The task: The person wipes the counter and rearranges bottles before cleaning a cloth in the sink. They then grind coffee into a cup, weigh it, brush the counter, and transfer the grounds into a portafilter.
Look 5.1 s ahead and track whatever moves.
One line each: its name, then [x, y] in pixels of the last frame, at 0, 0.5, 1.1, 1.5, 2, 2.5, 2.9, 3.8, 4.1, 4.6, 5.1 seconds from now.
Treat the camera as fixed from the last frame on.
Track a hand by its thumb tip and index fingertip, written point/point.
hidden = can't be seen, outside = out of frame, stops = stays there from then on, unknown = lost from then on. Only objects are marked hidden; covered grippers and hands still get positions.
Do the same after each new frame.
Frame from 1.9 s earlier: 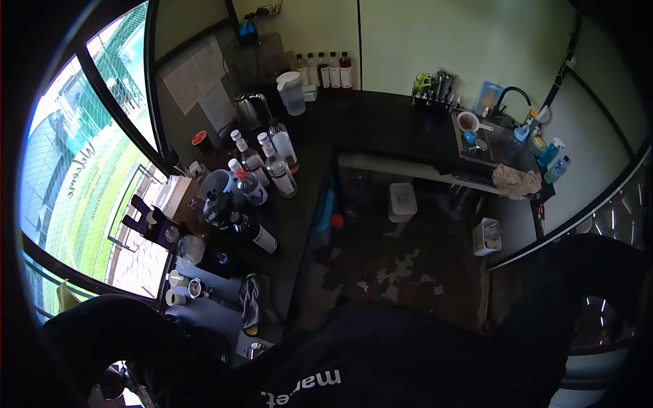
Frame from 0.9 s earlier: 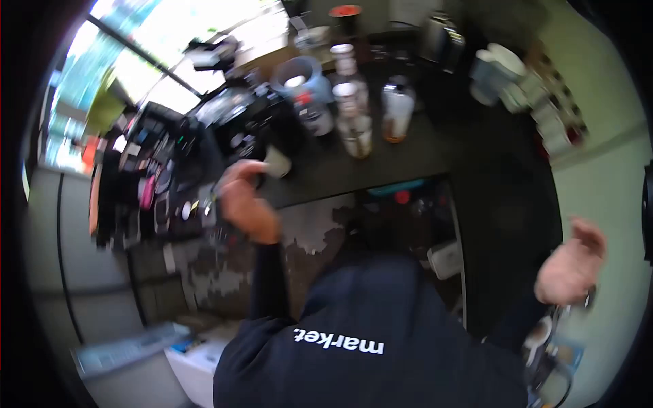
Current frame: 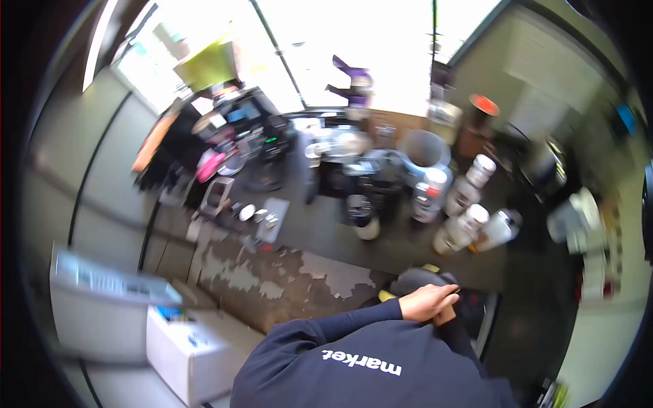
yellow and gray cloth: [418, 283] outside [564, 337] [561, 344] [552, 273] [528, 259] [561, 344] outside outside outside [562, 331]
left hand: [453, 299]/[455, 285] [504, 335]/[504, 332] [511, 280]/[514, 264] [509, 278]/[513, 262] [506, 279]/[510, 261] [504, 276]/[508, 250] [513, 280]/[514, 254] [509, 278]/[515, 260] stops
right hand: [426, 276]/[408, 274] outside [564, 318]/[572, 322] [555, 336]/[562, 336] [542, 272]/[550, 263] [513, 257]/[520, 249] [556, 330]/[566, 330] outside [493, 403]/[504, 405] [518, 406]/outside [563, 312]/[570, 317]

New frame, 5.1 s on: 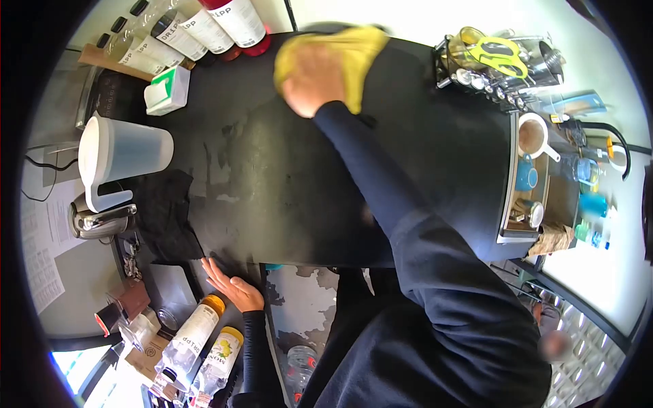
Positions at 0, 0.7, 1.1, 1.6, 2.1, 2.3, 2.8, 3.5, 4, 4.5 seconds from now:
yellow and gray cloth: [329, 63] [282, 79] [219, 146] [236, 110] [234, 97] [282, 228] [337, 220] [389, 70] [406, 70] [423, 137]
right hand: [290, 76]/[302, 49] [254, 99]/[258, 76] [237, 81]/[218, 103] [213, 136]/[206, 108] [215, 117]/[210, 95] [288, 252]/[263, 237] [340, 231]/[320, 215] [359, 69]/[372, 47] [383, 59]/[403, 46] [405, 142]/[418, 115]

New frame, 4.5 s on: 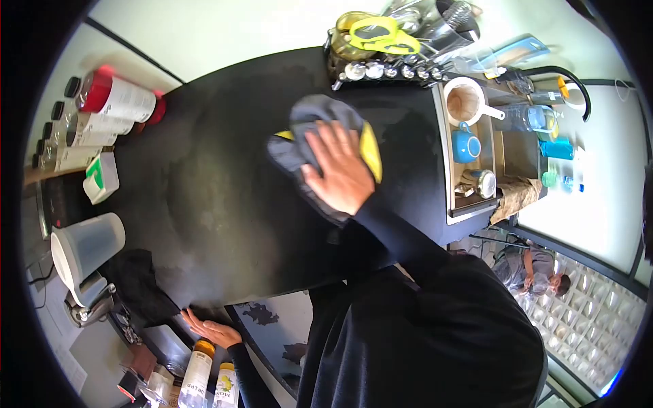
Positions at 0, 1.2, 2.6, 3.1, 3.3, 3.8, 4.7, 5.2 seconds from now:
yellow and gray cloth: [326, 151] [385, 249] [227, 318] [302, 397] [308, 406] outside hidden hidden
left hand: [204, 323]/[187, 310] [201, 326]/[182, 314] [267, 376]/[253, 370] outside outside outside outside outside
right hand: [309, 164]/[316, 129] [383, 274]/[382, 260] [236, 341]/[221, 335] outside outside/[293, 407] outside outside outside

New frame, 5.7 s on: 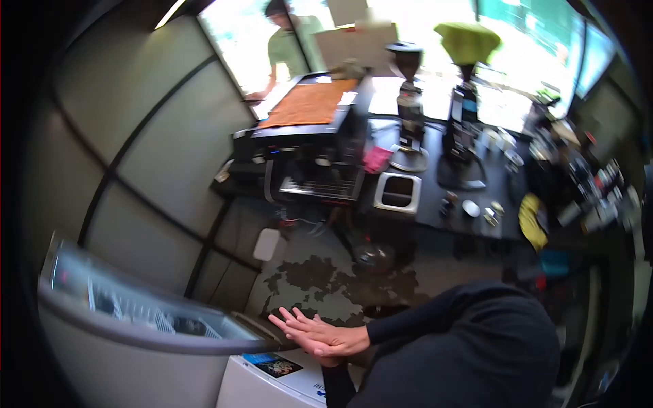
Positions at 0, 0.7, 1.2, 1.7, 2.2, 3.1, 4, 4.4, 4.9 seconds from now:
glass syrup bottle with yellow label: [598, 212] [598, 212] [600, 216] [615, 221] hidden hidden hidden hidden hidden
left hand: [290, 347]/[286, 314] [557, 319]/[548, 324] [629, 202]/[625, 187] [642, 208]/[639, 201] unknown
right hand: [315, 354]/[287, 329] [566, 329]/[568, 316] [610, 345]/[613, 336] [617, 330]/[617, 330] [612, 341]/[614, 348] [612, 341]/[615, 347] [626, 296]/[624, 295] [632, 194]/[632, 184] [612, 176]/[613, 169]

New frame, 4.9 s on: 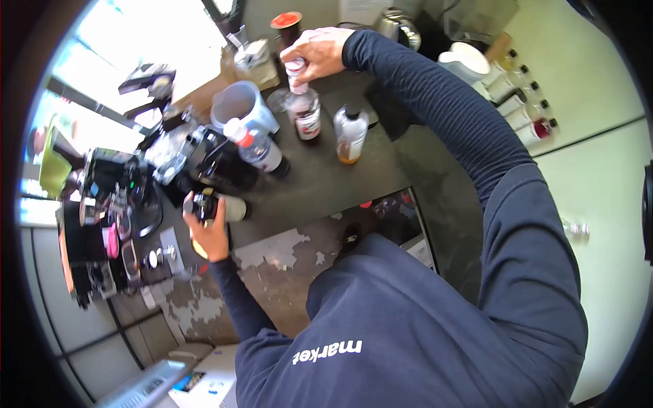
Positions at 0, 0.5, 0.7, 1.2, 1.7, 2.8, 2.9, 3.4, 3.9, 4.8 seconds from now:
glass syrup bottle with red fruit label: [303, 106] [520, 100] [545, 165] [553, 208] [553, 211] [548, 212] stops
dark syrup bottle with black cap: [218, 207] [338, 217] [446, 174] [555, 178] [559, 191] [553, 190] [547, 191] stops
black-capped bottle with a little amber syrup: [350, 134] [350, 134] [350, 134] [350, 134] [350, 134] [350, 134] [350, 134] [350, 134] [472, 131] [538, 173]
white-capped bottle with purple label: [257, 149] [257, 149] [257, 149] [257, 149] [257, 149] [257, 149] [257, 149] [257, 149] [281, 140] [551, 154]
left hand: [222, 203]/[193, 195] [359, 220]/[329, 170] [452, 183]/[450, 134] [565, 188]/[566, 158] [567, 204]/[568, 175] [537, 201]/[537, 168] [526, 202]/[527, 172] [289, 172]/[258, 163] [281, 119]/[269, 99] [570, 149]/[572, 134]
right hand: [298, 81]/[300, 62] [574, 98]/[573, 89] [566, 150]/[568, 146] [569, 197]/[574, 197] [569, 202]/[574, 204] [574, 205]/[584, 197] [577, 188]/[588, 178] [358, 120]/[354, 91] [511, 109]/[518, 115] [562, 162]/[561, 160]

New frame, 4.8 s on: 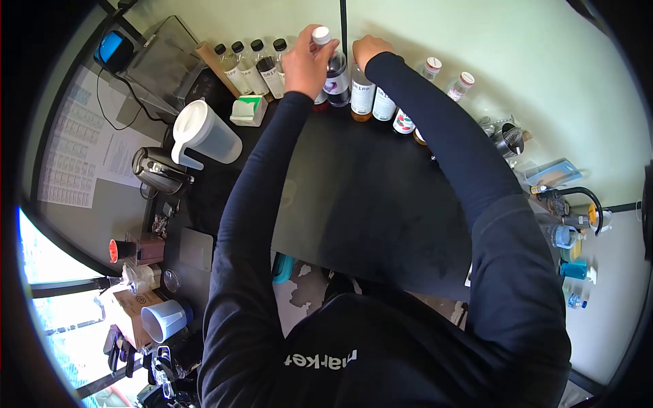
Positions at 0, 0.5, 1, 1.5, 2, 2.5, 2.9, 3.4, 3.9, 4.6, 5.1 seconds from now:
white-capped bottle with purple label: [334, 73] [338, 57] [336, 81] stops
black cloth: [209, 199] [209, 199] [233, 196] [426, 256] [463, 284] [480, 311] [490, 293] [488, 293] [490, 298] [485, 303] [468, 314]
metal drain tray: [498, 242] [498, 242] [498, 242] [498, 242] [498, 242] [498, 242] [498, 242] [499, 236] [511, 245] [486, 222] [503, 284]
left hand: [335, 44]/[319, 31] [342, 58]/[316, 45] [265, 187]/[245, 177] [436, 305]/[445, 284] [445, 276]/[453, 260] [459, 303]/[459, 290] [468, 273]/[472, 265] [483, 314]/[492, 295] [488, 308]/[495, 288] [466, 300]/[465, 282] [257, 357]/[245, 361]
right hand: [360, 56]/[360, 54] [354, 57]/[366, 35] [381, 253]/[378, 244] [445, 269]/[456, 265] [474, 292]/[484, 285] [495, 316]/[496, 313] [504, 285]/[508, 283] [503, 258]/[500, 260] [517, 257]/[514, 267] [496, 252]/[494, 247] [484, 270]/[483, 272]

